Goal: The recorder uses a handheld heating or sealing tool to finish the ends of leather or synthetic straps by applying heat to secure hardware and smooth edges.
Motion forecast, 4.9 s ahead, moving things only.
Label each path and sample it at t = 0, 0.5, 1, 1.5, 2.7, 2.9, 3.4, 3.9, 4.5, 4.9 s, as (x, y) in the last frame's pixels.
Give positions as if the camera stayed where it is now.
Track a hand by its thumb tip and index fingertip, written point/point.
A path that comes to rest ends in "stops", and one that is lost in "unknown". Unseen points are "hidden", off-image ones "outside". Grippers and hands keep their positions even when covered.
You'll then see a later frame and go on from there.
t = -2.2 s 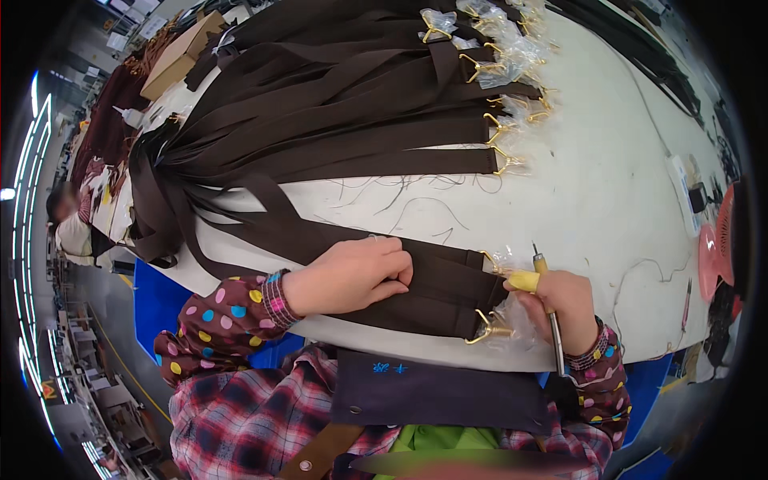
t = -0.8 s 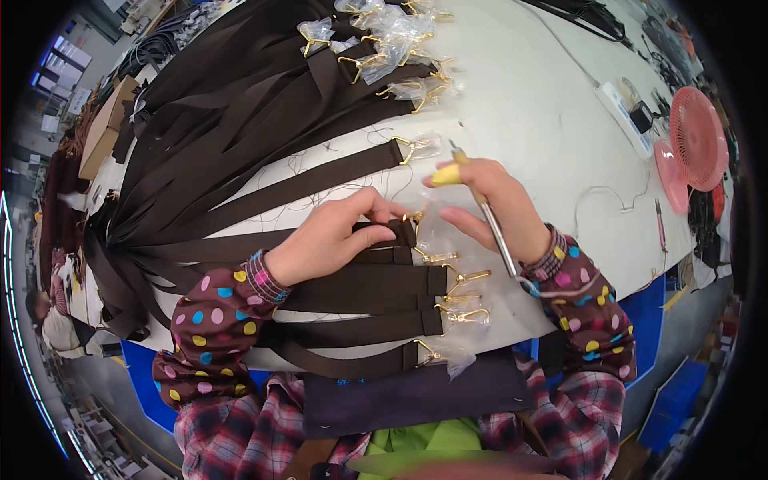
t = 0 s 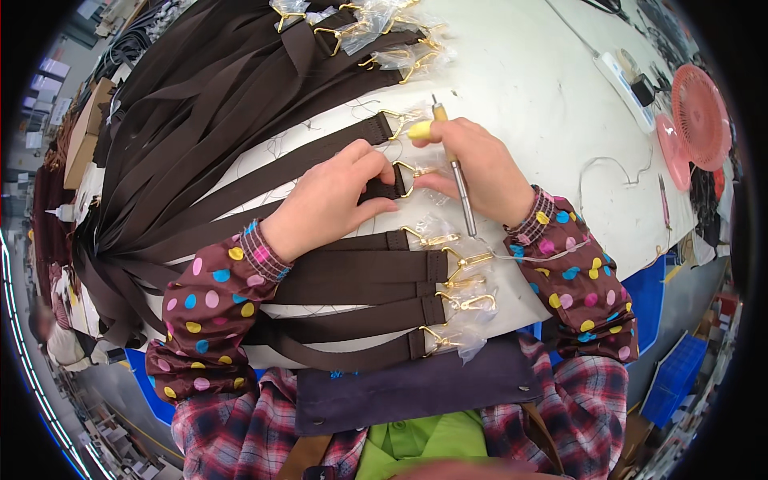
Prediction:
corded heating tool with metal handle: (457, 172) (478, 142) (464, 154) (463, 153) (461, 157) (461, 157) (464, 148) (458, 150) (459, 139) (457, 143)
left hand: (390, 203)/(384, 182) (379, 192)/(373, 184) (379, 190)/(372, 182) (384, 192)/(373, 182) (375, 196)/(372, 184) (379, 195)/(371, 183) (373, 169)/(369, 164) (375, 165)/(369, 161) (371, 179)/(363, 163) (376, 166)/(365, 163)
right hand: (424, 173)/(424, 138) (411, 170)/(423, 158) (403, 183)/(427, 166) (407, 179)/(422, 166) (400, 187)/(420, 167) (399, 187)/(421, 168) (405, 164)/(424, 148) (400, 166)/(420, 150) stops

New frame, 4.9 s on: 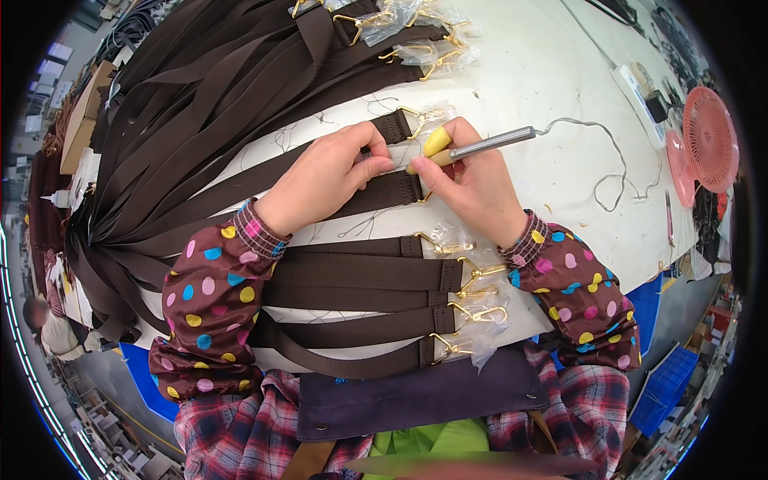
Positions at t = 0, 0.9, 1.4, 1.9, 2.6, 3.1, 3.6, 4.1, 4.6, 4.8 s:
corded heating tool with metal handle: (475, 146) (479, 146) (511, 160) (486, 161) (479, 164) (487, 158) (486, 159) (481, 159) stops
dark brown strap with gold clasp: (382, 192) (377, 192) (395, 177) (397, 181) (398, 180) (394, 179) (385, 193) stops
left hand: (388, 164)/(377, 160) (379, 156)/(357, 144) (389, 196)/(377, 171) (391, 192)/(381, 181) (393, 187)/(376, 183) (391, 175)/(390, 157) (393, 185)/(395, 174) (400, 182)/(398, 172) (391, 168)/(386, 164) (393, 167)/(388, 162)
right hand: (413, 163)/(435, 149) (416, 162)/(435, 149) (440, 167)/(459, 154) (422, 180)/(441, 168) (415, 184)/(436, 168) (427, 176)/(444, 163) (423, 178)/(443, 164) (421, 178)/(440, 166) (416, 170)/(434, 154) (416, 169)/(436, 154)

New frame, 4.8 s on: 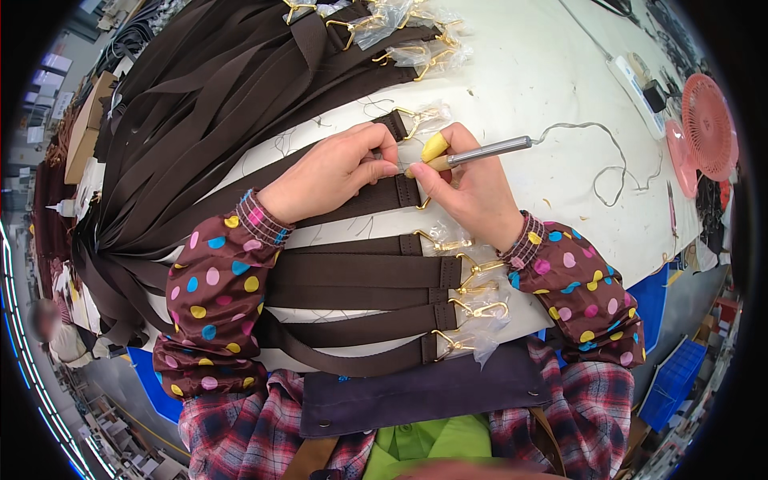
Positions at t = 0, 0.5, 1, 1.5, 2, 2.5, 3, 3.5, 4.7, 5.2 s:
corded heating tool with metal handle: (474, 154) (481, 152) (476, 151) (493, 172) (502, 254) (473, 182) (486, 182) (489, 151) (484, 153) (476, 157)
dark brown strap with gold clasp: (379, 196) (381, 195) (382, 196) (383, 194) (373, 247) (373, 283) stops
dark brown strap with gold clasp: (294, 156) (294, 156) (294, 156) (294, 156) (294, 156) (384, 183) (397, 183) stops
left hand: (390, 167)/(386, 163) (391, 165)/(388, 157) (393, 171)/(388, 161) (387, 178)/(376, 155) (376, 206)/(371, 173) (380, 202)/(371, 166) (409, 201)/(405, 187) (396, 182)/(384, 176) (393, 202)/(389, 177) (389, 189)/(384, 178)
right hand: (413, 169)/(432, 153) (417, 164)/(436, 152) (417, 165)/(435, 154) (434, 167)/(440, 149) (456, 245)/(457, 227) (441, 180)/(443, 154) (444, 172)/(443, 147) (426, 171)/(443, 160) (424, 176)/(439, 166) (413, 181)/(434, 168)

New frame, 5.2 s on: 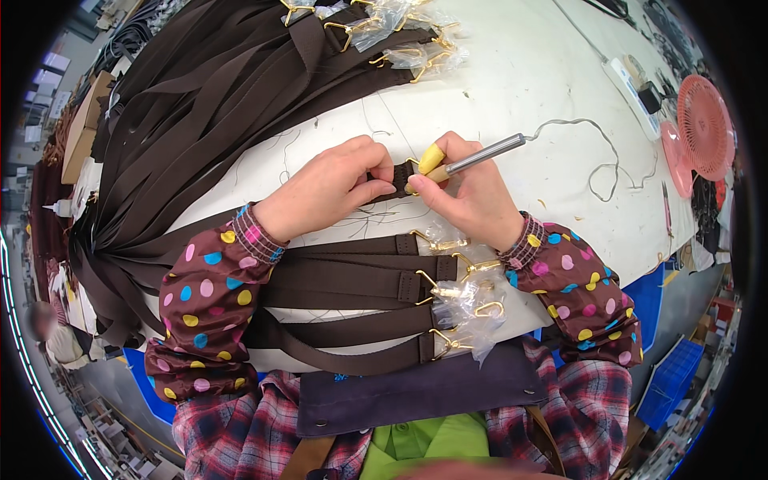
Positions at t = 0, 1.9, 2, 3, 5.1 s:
corded heating tool with metal handle: (473, 158) (471, 144) (471, 144) (470, 143) (478, 163)
dark brown strap with gold clasp: (394, 182) (381, 187) (381, 187) (378, 186) (393, 181)
left hand: (386, 191)/(381, 179) (381, 169)/(377, 157) (381, 169)/(376, 158) (375, 159)/(369, 151) (384, 194)/(375, 184)
right hand: (410, 183)/(431, 169) (411, 159)/(431, 148) (411, 159)/(431, 149) (409, 158)/(430, 147) (417, 181)/(431, 167)

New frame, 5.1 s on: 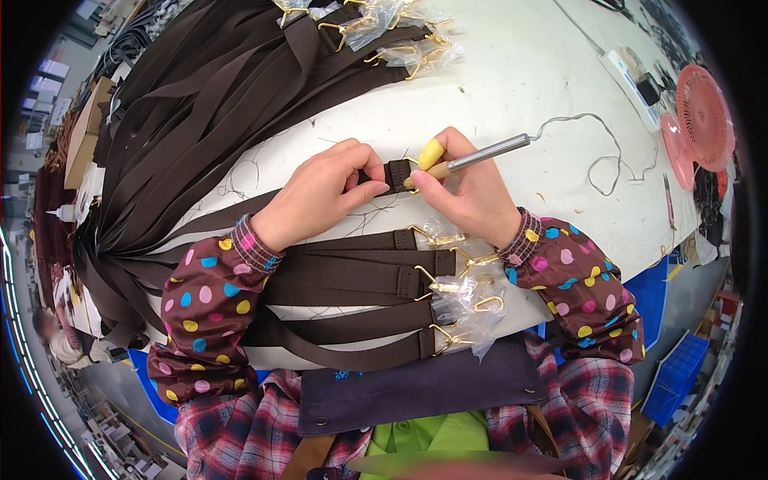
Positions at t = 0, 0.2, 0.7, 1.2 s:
dark brown strap with gold clasp: (391, 178) (392, 177) (391, 176) (382, 190)
left hand: (382, 190)/(373, 181) (383, 190)/(373, 182) (379, 198)/(372, 187) (386, 188)/(394, 172)

